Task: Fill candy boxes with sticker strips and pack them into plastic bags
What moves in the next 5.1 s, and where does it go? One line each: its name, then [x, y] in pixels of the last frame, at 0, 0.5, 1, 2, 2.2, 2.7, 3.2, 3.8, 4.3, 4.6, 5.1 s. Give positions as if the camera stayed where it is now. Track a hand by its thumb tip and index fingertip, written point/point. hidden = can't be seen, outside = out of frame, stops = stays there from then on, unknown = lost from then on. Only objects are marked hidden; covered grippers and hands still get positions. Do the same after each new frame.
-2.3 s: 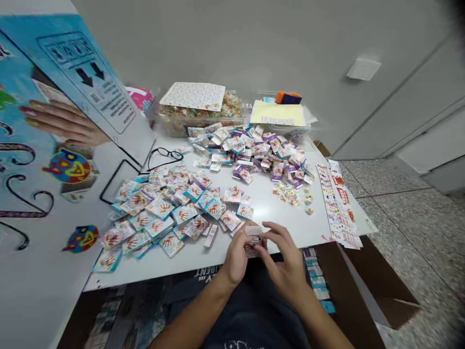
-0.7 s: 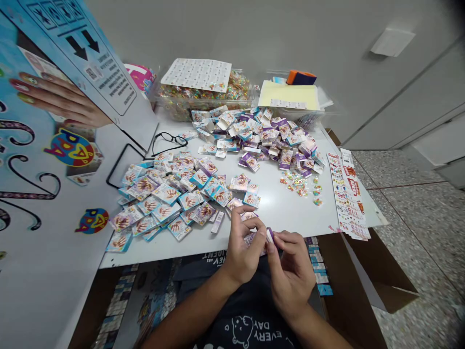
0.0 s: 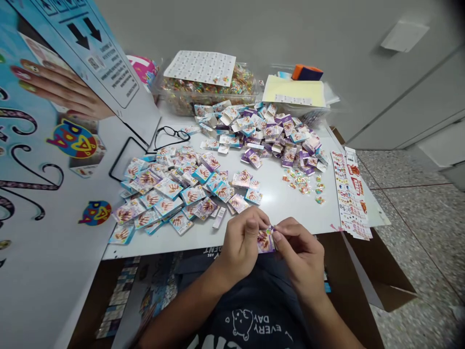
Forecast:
purple candy box: [265, 240] [255, 229] [200, 177] [199, 186] stops
purple candy box: [252, 158] [252, 158] [252, 158] [252, 158] [252, 158] [252, 158] [252, 158] [252, 158] [256, 155] [254, 152] [295, 190]
colorful sticker strip: hidden hidden [356, 197] [381, 217] [309, 234] [283, 230] [296, 226] [294, 236] [335, 202] [331, 200] [325, 197]
left hand: [254, 219]/[267, 233] [259, 223]/[258, 222] [209, 173]/[197, 171] [294, 222]/[285, 191] [303, 223]/[312, 224] [283, 209]/[278, 220] [287, 229]/[294, 230] [288, 225]/[287, 235] [267, 166]/[266, 154] [264, 166]/[264, 156] [302, 188]/[283, 198]
right hand: [274, 234]/[275, 237] [263, 237]/[259, 221] [353, 191]/[348, 188] [364, 208]/[361, 200] [343, 240]/[336, 225] [285, 239]/[294, 226] [290, 229]/[285, 224] [289, 235]/[279, 245] [338, 204]/[331, 195] [323, 201]/[317, 194] [322, 196]/[316, 199]

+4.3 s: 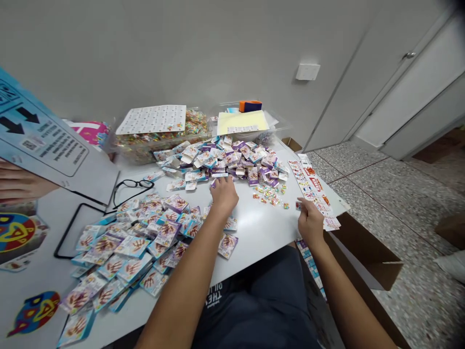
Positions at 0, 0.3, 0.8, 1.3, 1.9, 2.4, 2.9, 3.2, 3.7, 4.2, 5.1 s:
purple candy box: [222, 183] [220, 181] [257, 208] [247, 220] [242, 233] [253, 245] [271, 258] [269, 257] [269, 257] [262, 254] [250, 252]
colorful sticker strip: [299, 206] [296, 205] [291, 203] [262, 226] [261, 234] [269, 241] [273, 236] [277, 240] [272, 244] hidden hidden
left hand: [234, 191]/[231, 180] [232, 191]/[230, 182] [260, 205]/[251, 218] [256, 223]/[253, 219] [254, 230]/[248, 226] [262, 240]/[260, 240] [281, 257]/[279, 255] [278, 252]/[278, 253] [280, 258]/[274, 254] [253, 236]/[270, 242] [250, 234]/[252, 237]
right hand: [301, 206]/[295, 200] [291, 207]/[285, 202] [288, 203]/[286, 207] [267, 217]/[276, 236] [260, 236]/[266, 250] [275, 219]/[272, 230] [269, 218]/[270, 223] [270, 226]/[275, 231] [270, 238]/[275, 248] [272, 249]/[271, 235] [252, 240]/[249, 235]

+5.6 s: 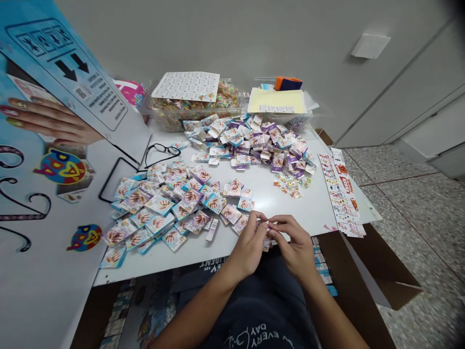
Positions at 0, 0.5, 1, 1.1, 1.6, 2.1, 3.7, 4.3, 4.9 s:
purple candy box: [267, 236] [275, 233] [273, 235] [274, 235] [272, 236] [248, 228] [160, 196] stops
colorful sticker strip: hidden hidden hidden hidden hidden hidden [311, 241] [258, 230] [286, 239]
left hand: [265, 221]/[267, 223] [278, 236]/[278, 223] [271, 239]/[280, 222] [270, 241]/[282, 224] [263, 238]/[275, 227] [249, 224]/[253, 216] [292, 240]/[287, 217] unknown
right hand: [271, 230]/[267, 229] [287, 228]/[285, 225] [280, 236]/[281, 227] [283, 233]/[282, 229] [281, 233]/[278, 231] [269, 240]/[254, 230] [314, 221]/[309, 222] [256, 253]/[254, 235] [283, 236]/[276, 227]

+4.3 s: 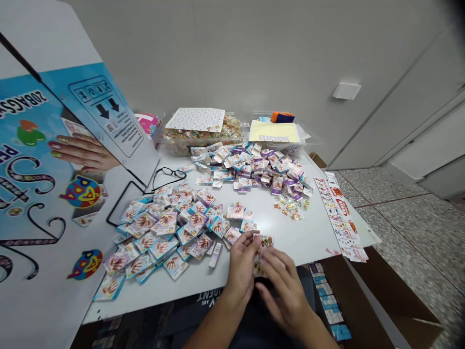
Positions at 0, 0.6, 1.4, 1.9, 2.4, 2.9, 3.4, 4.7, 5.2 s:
blue candy box: hidden hidden hidden [253, 171] [280, 238] [281, 235] [285, 244] [279, 263] [281, 262]
colorful sticker strip: [262, 254] [290, 263] [306, 222] [303, 214] [305, 225] [307, 238] [305, 235] [303, 258] [296, 254]
right hand: [261, 279]/[259, 259] [287, 260]/[279, 251] [308, 226]/[299, 216] [297, 215]/[294, 216] [301, 224]/[304, 232] [305, 236]/[304, 239] [301, 233]/[299, 222] [298, 261]/[297, 249] [292, 254]/[287, 242]

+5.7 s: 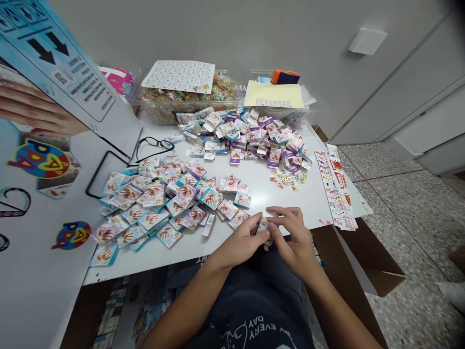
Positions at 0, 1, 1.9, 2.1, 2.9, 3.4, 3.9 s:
blue candy box: [263, 229] [256, 235] [256, 239] [258, 242] [257, 237] [251, 242] [252, 244]
left hand: [277, 229]/[276, 225] [252, 214]/[261, 222] [259, 224]/[259, 231] [262, 222]/[261, 226] [266, 227]/[264, 225] [257, 230]/[257, 229] [238, 232]/[260, 231]
right hand: [273, 225]/[266, 222] [263, 234]/[257, 226] [264, 235]/[258, 230] [270, 239]/[259, 227] [269, 237]/[267, 236] [262, 250]/[255, 244] [264, 243]/[261, 235]

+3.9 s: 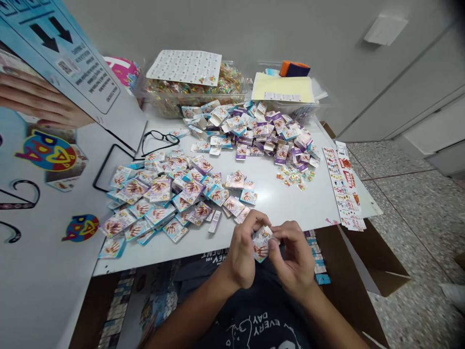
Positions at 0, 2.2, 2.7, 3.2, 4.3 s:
blue candy box: [262, 243] [141, 185] [162, 184] stops
colorful sticker strip: hidden hidden hidden [342, 188] [287, 235]
left hand: [248, 232]/[270, 230] [150, 179]/[141, 177] [154, 186]/[146, 182] [216, 220]/[213, 219] [287, 217]/[289, 222]

